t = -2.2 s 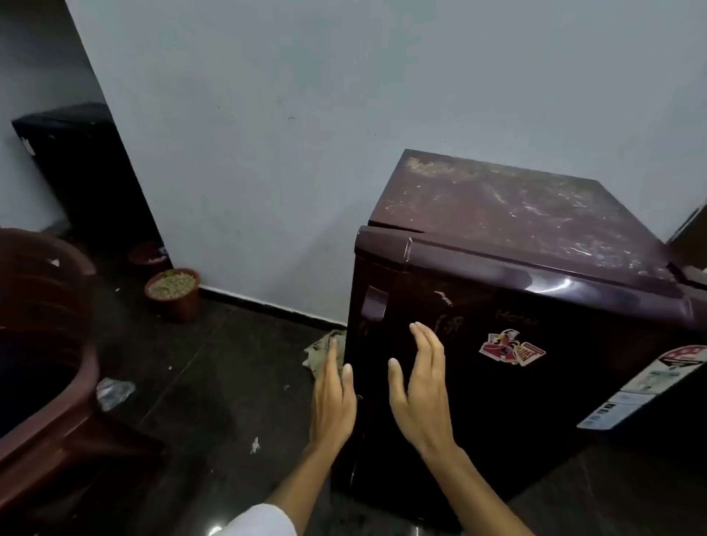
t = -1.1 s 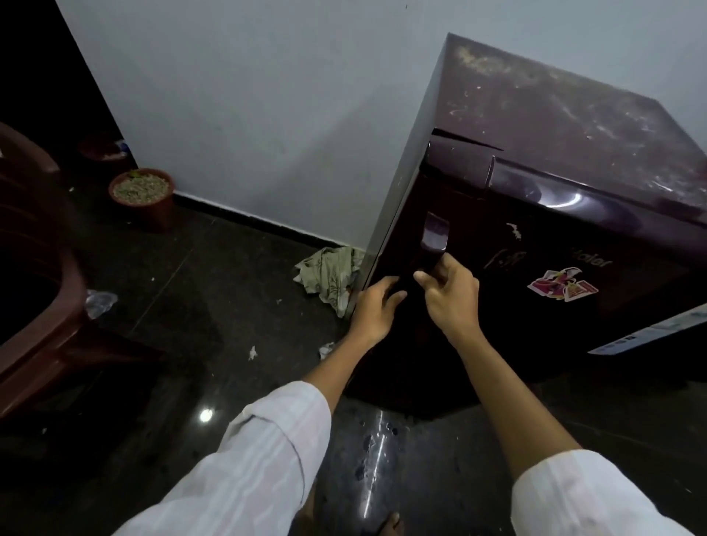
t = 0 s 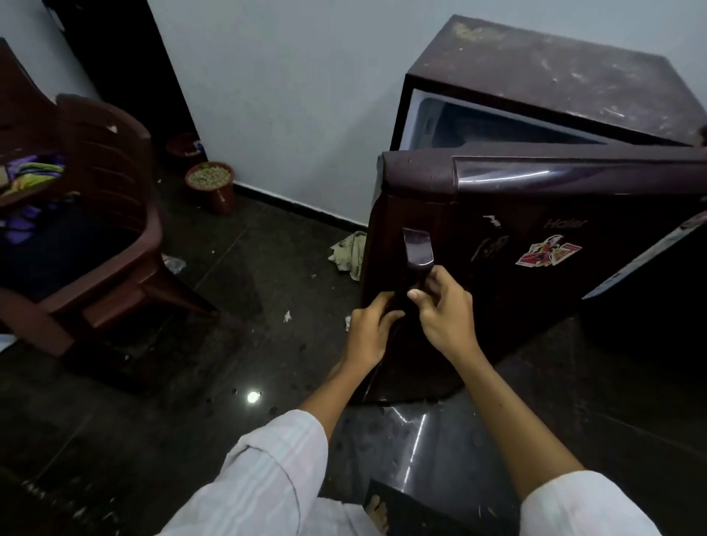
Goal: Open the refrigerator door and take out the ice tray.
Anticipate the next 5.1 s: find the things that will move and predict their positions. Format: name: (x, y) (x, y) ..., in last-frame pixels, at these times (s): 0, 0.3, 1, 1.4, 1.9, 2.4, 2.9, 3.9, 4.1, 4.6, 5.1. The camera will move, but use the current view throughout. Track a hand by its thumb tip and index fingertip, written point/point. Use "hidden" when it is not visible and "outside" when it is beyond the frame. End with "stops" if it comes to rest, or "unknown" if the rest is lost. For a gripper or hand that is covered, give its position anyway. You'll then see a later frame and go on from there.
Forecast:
maroon refrigerator door: (519, 260) (539, 290) (574, 365) (653, 405) outside outside outside (677, 375) stops
left hand: (400, 309)/(397, 292) (431, 363)/(421, 346) outside/(562, 484) outside outside outside outside (454, 342)/(451, 299) (454, 299)/(453, 261) (473, 206)/(468, 180) (472, 152)/(473, 133)
right hand: (412, 291)/(411, 278) (444, 349)/(440, 336) outside/(630, 498) outside outside outside outside (466, 365)/(505, 339) (466, 318)/(501, 293) (487, 219)/(511, 199) (499, 177)/(521, 156)

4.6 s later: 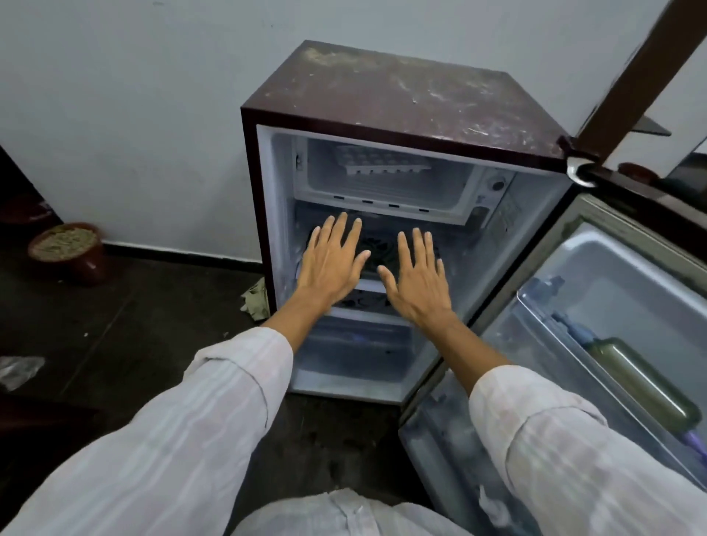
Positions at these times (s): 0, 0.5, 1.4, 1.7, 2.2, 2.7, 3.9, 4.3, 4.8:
white plastic ice tray: (382, 161) (382, 161) (372, 165) (376, 175) (369, 188) (370, 216) (449, 401) outside hidden
left hand: (365, 251)/(353, 219) (355, 182)/(352, 159) (327, 186)/(339, 169) (326, 186)/(333, 179) (319, 215)/(336, 204) (314, 235)/(322, 219) (399, 322)/(402, 322) outside outside
right hand: (384, 266)/(408, 235) (389, 209)/(409, 180) (384, 200)/(405, 176) (389, 200)/(412, 178) (401, 187)/(419, 179) (428, 207)/(422, 213) (519, 481)/(526, 471) outside unknown

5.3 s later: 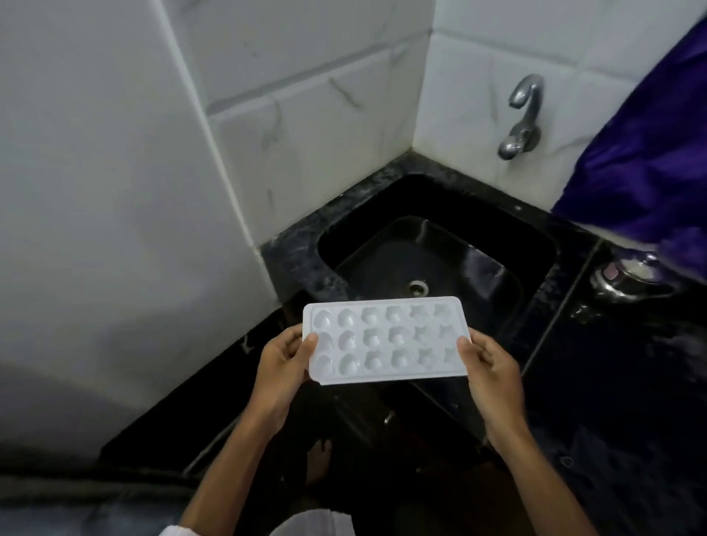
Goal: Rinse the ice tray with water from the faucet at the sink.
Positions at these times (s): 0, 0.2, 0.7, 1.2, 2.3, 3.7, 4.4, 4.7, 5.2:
white plastic ice tray: (387, 339) (397, 292) (419, 222) (428, 181) (437, 174) (447, 168) (443, 165) (444, 162) (448, 152)
chrome faucet knob: (509, 149) (509, 149) (509, 149) (506, 148) (506, 149) (502, 104) stops
left hand: (315, 333)/(321, 325) (335, 274)/(345, 265) (368, 200)/(378, 196) (376, 166)/(386, 163) (385, 159)/(396, 155) (397, 156)/(407, 154) (396, 153)/(407, 151) (397, 150)/(406, 148) (398, 141)/(409, 137)
right hand: (461, 339)/(457, 328) (466, 303)/(465, 296) (509, 231)/(503, 232) (509, 133)/(509, 151) (505, 139)/(511, 152) (506, 156)/(503, 156) (495, 153)/(487, 156) (497, 149)/(488, 151) (502, 148)/(496, 155)

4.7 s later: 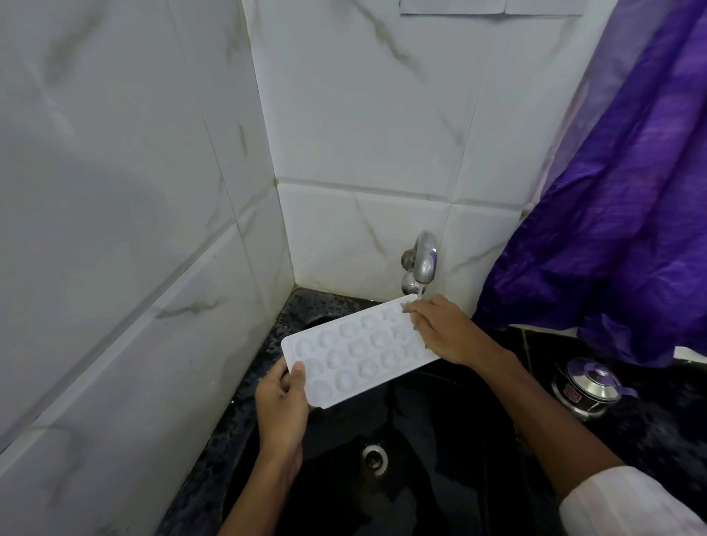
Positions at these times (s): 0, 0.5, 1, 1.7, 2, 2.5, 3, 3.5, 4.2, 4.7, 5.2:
white plastic ice tray: (363, 350) (364, 340) (358, 339) (360, 333) (356, 332) (353, 335) (352, 336) (365, 349) (373, 378) (377, 375) (383, 369)
left hand: (299, 364)/(309, 352) (296, 353)/(308, 341) (297, 353)/(307, 339) (300, 348)/(311, 336) (298, 348)/(309, 336) (291, 349)/(302, 336) (291, 352)/(301, 340) (301, 359)/(312, 347) (310, 380)/(312, 367) (310, 379)/(313, 370) (305, 384)/(308, 372)
right hand: (414, 312)/(402, 308) (423, 314)/(416, 318) (417, 313)/(411, 317) (434, 311)/(424, 303) (425, 320)/(415, 319) (423, 323)/(414, 325) (424, 324)/(410, 323) (442, 329)/(436, 322) (443, 368)/(440, 367) (449, 378)/(450, 376) (457, 373)/(454, 371)

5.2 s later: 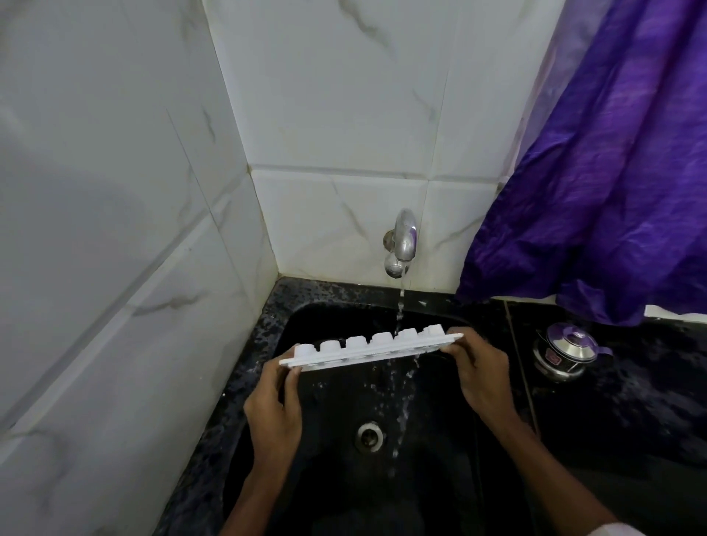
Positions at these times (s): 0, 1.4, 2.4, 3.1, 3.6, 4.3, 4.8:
white plastic ice tray: (371, 348) (369, 333) (366, 316) (368, 312) (367, 311) (360, 296) (360, 299)
left hand: (295, 369)/(296, 357) (309, 336)/(318, 325) (304, 322)/(315, 312) (306, 319)/(317, 309) (307, 316)/(317, 305) (295, 309)/(305, 299) (298, 314)/(309, 303)
right hand: (444, 346)/(440, 345) (405, 314)/(396, 302) (400, 313)/(400, 300) (395, 309)/(400, 296) (395, 309)/(399, 298) (400, 314)/(407, 292) (397, 320)/(401, 295)

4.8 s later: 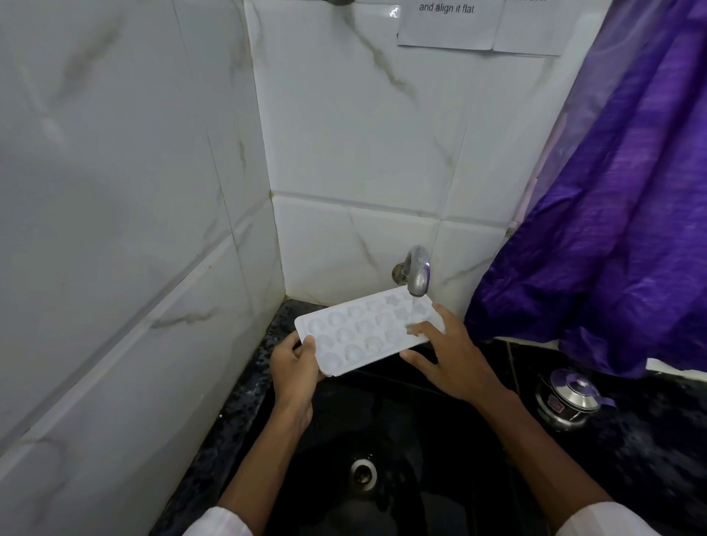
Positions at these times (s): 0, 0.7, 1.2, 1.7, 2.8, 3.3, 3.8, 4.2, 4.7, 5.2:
white plastic ice tray: (369, 329) (372, 344) (365, 372) (363, 379) (379, 377) (377, 394) (386, 381) (391, 368) (401, 360) (401, 360)
left hand: (307, 339)/(318, 329) (307, 350)/(315, 338) (298, 377)/(308, 365) (298, 380)/(304, 369) (303, 392)/(309, 381) (303, 404)/(311, 385) (324, 374)/(330, 359) (333, 358)/(340, 347) (338, 353)/(346, 343) (337, 352)/(346, 342)
right hand: (404, 354)/(409, 329) (410, 374)/(410, 349) (430, 363)/(432, 349) (433, 368)/(428, 354) (450, 376)/(449, 376) (445, 401)/(449, 393) (452, 382)/(460, 364) (408, 356)/(409, 346) (412, 345)/(404, 338) (411, 343)/(403, 337)

